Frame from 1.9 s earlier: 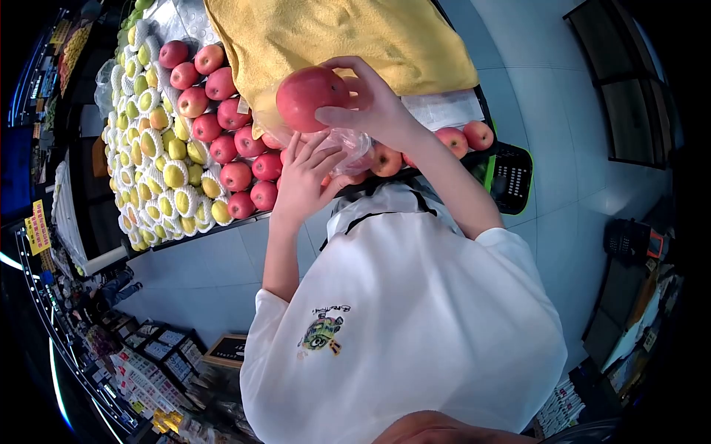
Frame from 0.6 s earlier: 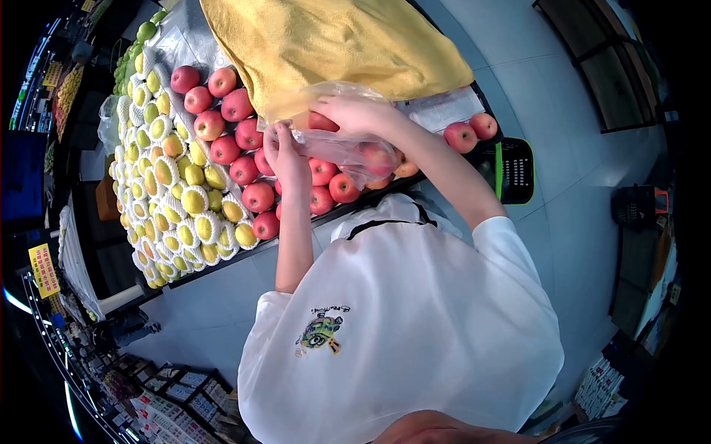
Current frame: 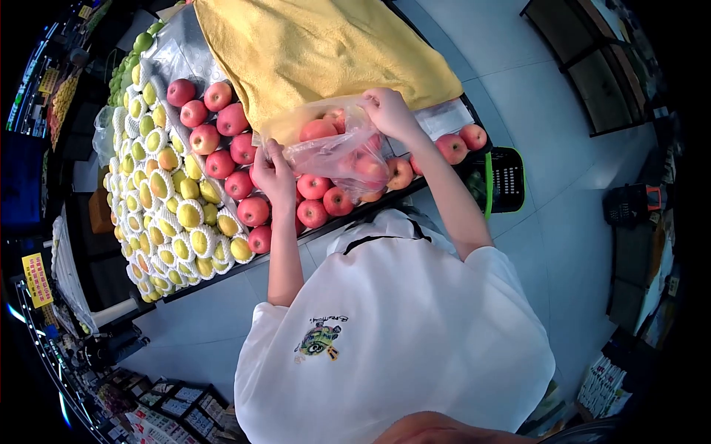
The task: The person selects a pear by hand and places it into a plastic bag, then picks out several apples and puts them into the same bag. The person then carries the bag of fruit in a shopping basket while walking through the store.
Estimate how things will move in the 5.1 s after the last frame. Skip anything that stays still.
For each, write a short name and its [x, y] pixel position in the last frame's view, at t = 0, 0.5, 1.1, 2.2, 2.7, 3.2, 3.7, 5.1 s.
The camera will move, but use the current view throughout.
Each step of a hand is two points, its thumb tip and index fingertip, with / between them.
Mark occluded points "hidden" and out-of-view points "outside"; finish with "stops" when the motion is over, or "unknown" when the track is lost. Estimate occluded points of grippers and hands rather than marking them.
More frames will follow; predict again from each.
red apple: [318, 133] [318, 133] [351, 126] hidden hidden hidden hidden hidden
clear plastic bag of apples: [337, 147] [339, 142] [353, 140] [394, 172] [423, 153] [366, 162] [377, 164] [376, 184]
left hand: [270, 141]/[283, 148] [276, 126]/[294, 138] [239, 138]/[270, 153] [335, 128]/[339, 128] [396, 131]/[402, 125] [302, 132]/[350, 149] [351, 153]/[334, 145] [347, 163]/[359, 158]
right hand: [361, 100]/[366, 102] [359, 79]/[364, 80] [431, 81]/[435, 83] [428, 144]/[431, 148] [357, 164]/[365, 152] [407, 132]/[387, 134] [398, 152]/[373, 150] [396, 135]/[365, 141]

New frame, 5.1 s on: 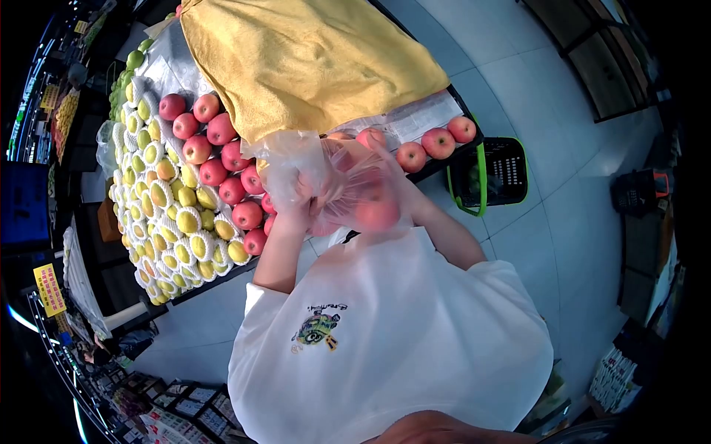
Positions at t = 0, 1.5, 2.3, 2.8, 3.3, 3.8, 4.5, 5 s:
clear plastic bag of apples: [347, 186] [295, 194] [297, 209] [311, 222] [380, 195] [405, 200] [493, 246] [543, 244]
left hand: [298, 172]/[316, 165] [209, 188]/[230, 193] [228, 190]/[253, 205] [265, 218]/[279, 219] [314, 164]/[329, 178] [370, 195]/[364, 181] [494, 213]/[484, 225] [532, 231]/[535, 229]
right hand: [373, 134]/[342, 142] [331, 127]/[307, 134] [347, 129]/[324, 130] [325, 166]/[306, 170] [417, 117]/[392, 115] [387, 189]/[389, 160] [489, 232]/[476, 217] [534, 234]/[521, 222]

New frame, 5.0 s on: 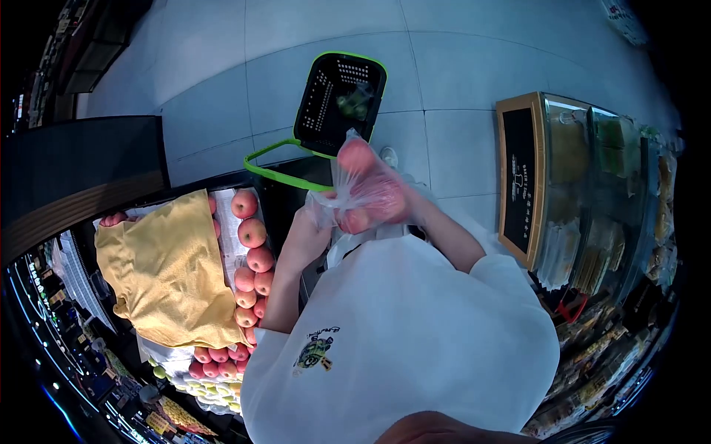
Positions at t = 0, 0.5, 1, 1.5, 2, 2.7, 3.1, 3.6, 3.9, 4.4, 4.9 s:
clear plastic bag of apples: [361, 191] [359, 161] [339, 122] [340, 136] [347, 134] [357, 125] stops
black and green shopping basket: [340, 104] [340, 104] [340, 104] [340, 104] [340, 104] [340, 104] [340, 104] [339, 100] [343, 101] [345, 99] [353, 113]
left hand: [334, 209]/[337, 198] [342, 154]/[345, 148] [333, 114]/[333, 114] [338, 126]/[337, 129] [345, 126]/[343, 126] [347, 127]/[337, 126] [346, 139]/[348, 142] [328, 106]/[333, 104] [301, 147]/[298, 151] [306, 177]/[300, 171] [344, 205]/[334, 202]
right hand: [369, 161]/[349, 173] [371, 115]/[350, 127] [327, 177]/[326, 181] [325, 180]/[332, 189] [331, 213]/[321, 209] [324, 196]/[321, 193] [328, 188]/[332, 193] [308, 195]/[310, 194] [327, 182]/[335, 176] [342, 186]/[351, 181] [379, 208]/[384, 198]

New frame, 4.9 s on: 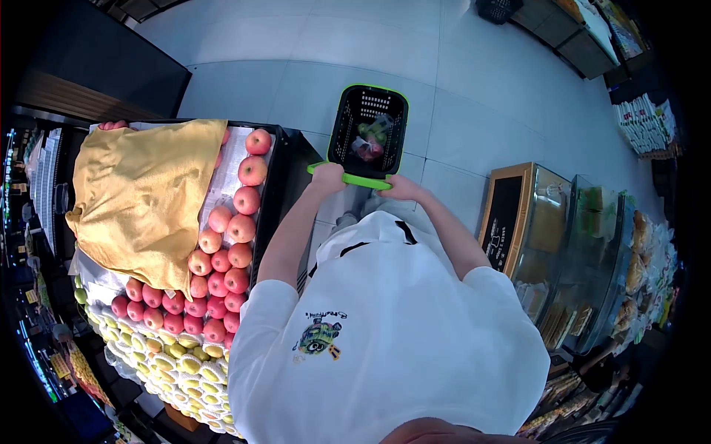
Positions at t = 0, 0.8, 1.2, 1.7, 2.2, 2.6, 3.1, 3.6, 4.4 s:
black and green shopping basket: [369, 132] [373, 149] [378, 161] [387, 160] [393, 166] [399, 172] [399, 151] [402, 141] [391, 133]
left hand: [346, 185]/[338, 180] [370, 260]/[364, 255] [397, 280]/[392, 275] [429, 266]/[421, 263] [446, 227]/[438, 226] [449, 214]/[444, 214] [485, 168]/[478, 174] [498, 117]/[492, 129] [454, 80]/[454, 90]
right hand: [378, 195]/[383, 191] [410, 255]/[407, 250] [433, 267]/[430, 264] [459, 250]/[458, 247] [474, 208]/[470, 204] [476, 188]/[472, 185] [494, 138]/[489, 137] [481, 90]/[479, 90] [433, 58]/[420, 48]

